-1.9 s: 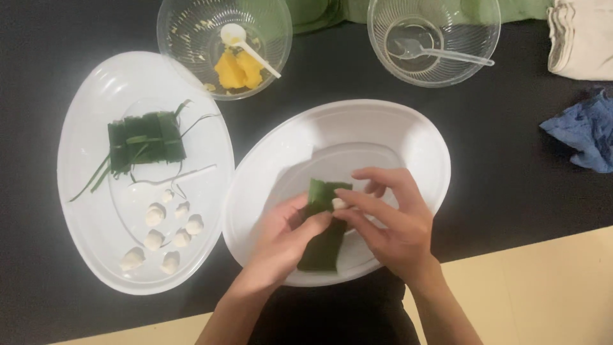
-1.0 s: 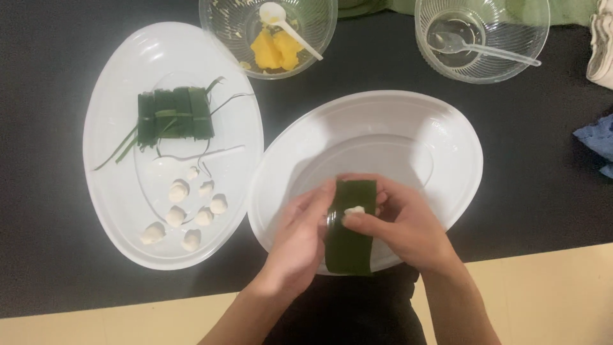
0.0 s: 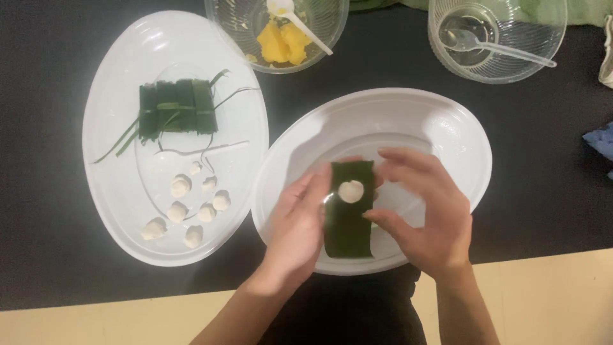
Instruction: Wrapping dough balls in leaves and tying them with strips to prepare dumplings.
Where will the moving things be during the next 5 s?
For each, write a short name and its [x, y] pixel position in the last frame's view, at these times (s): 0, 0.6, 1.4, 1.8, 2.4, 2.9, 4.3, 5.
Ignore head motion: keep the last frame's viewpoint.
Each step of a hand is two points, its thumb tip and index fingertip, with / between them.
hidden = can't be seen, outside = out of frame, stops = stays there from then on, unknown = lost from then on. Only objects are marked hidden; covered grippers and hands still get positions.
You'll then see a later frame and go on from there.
green banana leaf wrapper: [349, 211] [367, 232] [357, 228] [349, 221] [359, 220] [359, 215] [355, 224] [351, 224]
white dough ball: [351, 192] [369, 203] [361, 208] [357, 202] [363, 200] [362, 199] [356, 205] [351, 213]
left hand: [326, 166]/[361, 160] [344, 180]/[378, 192] [343, 175]/[375, 201] [335, 172]/[370, 175] [340, 175]/[368, 182] [339, 175]/[366, 174] [346, 176]/[370, 189] [336, 176]/[366, 188]
right hand: [365, 212]/[384, 163] [351, 205]/[347, 209] [349, 204]/[352, 216] [365, 229]/[381, 165] [346, 224]/[361, 183] [348, 216]/[358, 185] [352, 210]/[350, 206] [348, 222]/[349, 202]

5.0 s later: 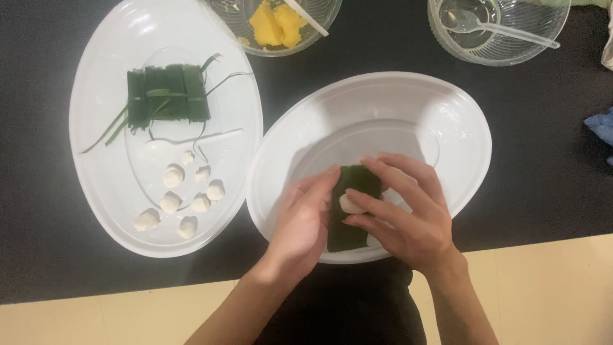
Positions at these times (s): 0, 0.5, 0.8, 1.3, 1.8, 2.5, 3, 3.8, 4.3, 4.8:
green banana leaf wrapper: [351, 215] [358, 221] [358, 219] [361, 220] [363, 224] [355, 215] [365, 221] [367, 220] [372, 237] [377, 226]
white dough ball: [351, 203] [356, 210] [362, 210] [362, 202] [366, 202] [357, 200] [375, 206] [370, 201] [375, 199] hidden
left hand: [335, 165]/[366, 177] [339, 167]/[370, 183] [343, 171]/[369, 186] [347, 170]/[376, 184] [348, 171]/[379, 188] [349, 164]/[369, 169] [365, 199]/[360, 146] [367, 207]/[360, 152] [368, 214]/[366, 152] [370, 198]/[380, 153]
right hand: [347, 212]/[349, 192] [353, 218]/[353, 204] [359, 205]/[362, 202] [369, 194]/[384, 162] [353, 203]/[348, 192] [364, 192]/[359, 165] [374, 187]/[362, 179] [379, 173]/[369, 177] [390, 195]/[378, 184] [414, 245]/[372, 187]

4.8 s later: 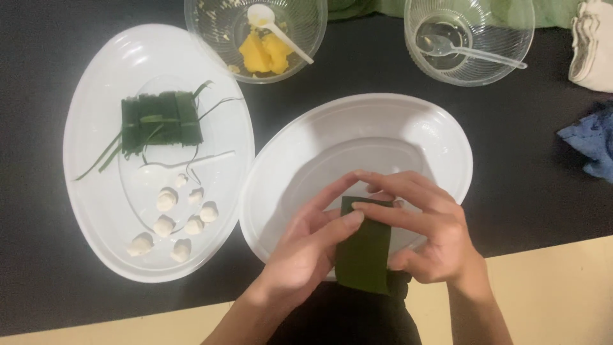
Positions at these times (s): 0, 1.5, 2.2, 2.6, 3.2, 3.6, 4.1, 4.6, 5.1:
green banana leaf wrapper: [364, 243] [372, 241] [356, 226] [351, 241] [356, 249] [352, 240] [357, 216] [360, 220] [354, 206]
left hand: [356, 218]/[365, 173] [356, 219]/[351, 165] [340, 205]/[325, 156] [341, 218]/[352, 181] [343, 210]/[362, 181] [336, 231]/[356, 174] [356, 207]/[365, 182] [357, 202]/[362, 218] [360, 203]/[359, 204]
right hand: [398, 262]/[359, 206] [353, 206]/[347, 202] [367, 203]/[363, 185] [362, 212]/[366, 210] [361, 233]/[359, 227] [359, 227]/[360, 217] [362, 206]/[369, 196] [370, 201]/[373, 204] [369, 202]/[376, 195]

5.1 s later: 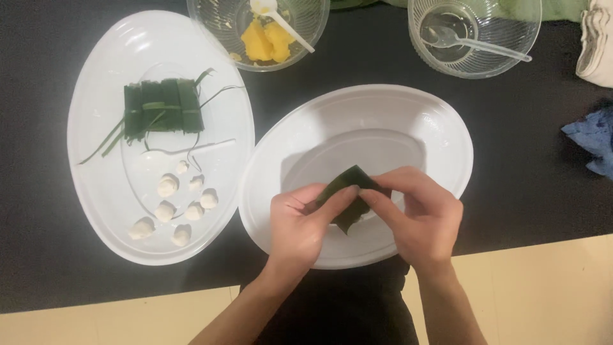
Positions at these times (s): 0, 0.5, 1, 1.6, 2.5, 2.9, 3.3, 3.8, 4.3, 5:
green banana leaf wrapper: [350, 195] [345, 181] [347, 187] [344, 184] [330, 191] [331, 187] [353, 223] [364, 253] [362, 195] [372, 158]
left hand: [355, 192]/[355, 193] [356, 186]/[363, 182] [352, 191]/[361, 188] [354, 187]/[357, 181] [334, 193]/[338, 160] [333, 181]/[349, 185] [356, 220]/[368, 223] [366, 249]/[374, 256] [368, 207]/[373, 203] [380, 168]/[391, 155]
right hand: [364, 191]/[372, 184] [351, 182]/[353, 184] [351, 197]/[355, 182] [350, 188]/[354, 173] [342, 199]/[345, 197] [338, 223]/[360, 194] [344, 239]/[355, 200] [368, 297]/[383, 228] [377, 208]/[371, 207] [389, 170]/[387, 176]

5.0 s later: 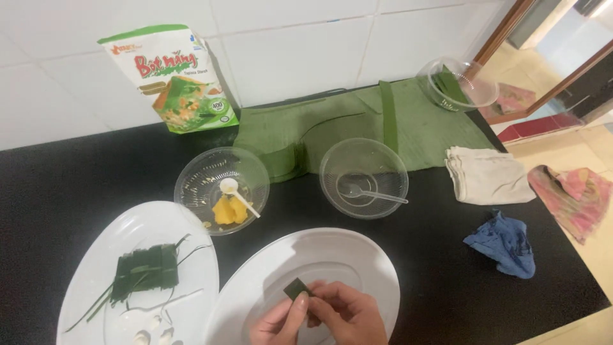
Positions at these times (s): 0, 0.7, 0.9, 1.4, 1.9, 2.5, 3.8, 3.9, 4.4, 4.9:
green banana leaf wrapper: [299, 291] [271, 281] [270, 277] [285, 277] [322, 304] [296, 314] [306, 308] [307, 309] [309, 313] [335, 324]
thin green leaf strip: [329, 120] [305, 128] [306, 130] [345, 59] [307, 295] [314, 309] [316, 309] [316, 313] [321, 316] [328, 316]
left hand: [306, 299]/[316, 286] [275, 285]/[291, 277] [266, 278]/[283, 272] [280, 284]/[286, 271] [319, 313]/[308, 284] [297, 315]/[295, 310] [302, 317]/[300, 307] [304, 320]/[302, 310] [305, 322]/[306, 311] [329, 332]/[329, 315]
right hand: [310, 299]/[312, 304] [310, 117]/[314, 119] [312, 117]/[315, 116] [343, 86]/[345, 86] [321, 297]/[323, 305] [369, 312]/[369, 314] [314, 318]/[315, 310] [315, 319]/[315, 314] [330, 315]/[332, 326] [333, 316]/[329, 320]

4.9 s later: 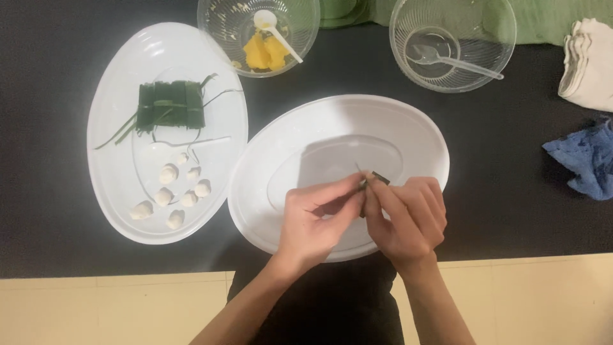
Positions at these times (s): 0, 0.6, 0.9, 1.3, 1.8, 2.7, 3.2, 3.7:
green banana leaf wrapper: [374, 188] [353, 191] [340, 178] [332, 184] [337, 188] [128, 143] [60, 98] [70, 92]
thin green leaf strip: [364, 181] [347, 185] [338, 183] [336, 196] [345, 197] [145, 149] [81, 102] [90, 100]
left hand: [365, 195]/[369, 177] [343, 167]/[356, 184] [325, 151]/[341, 162] [306, 147]/[326, 164] [301, 150]/[324, 162] [71, 117]/[113, 156] [24, 80]/[49, 110] [60, 92]/[72, 99]
right hand: [375, 178]/[369, 182] [360, 194]/[351, 192] [339, 216]/[335, 204] [371, 252]/[365, 238] [402, 246]/[392, 243] [194, 147]/[198, 154] [114, 105]/[126, 109] [115, 102]/[131, 105]

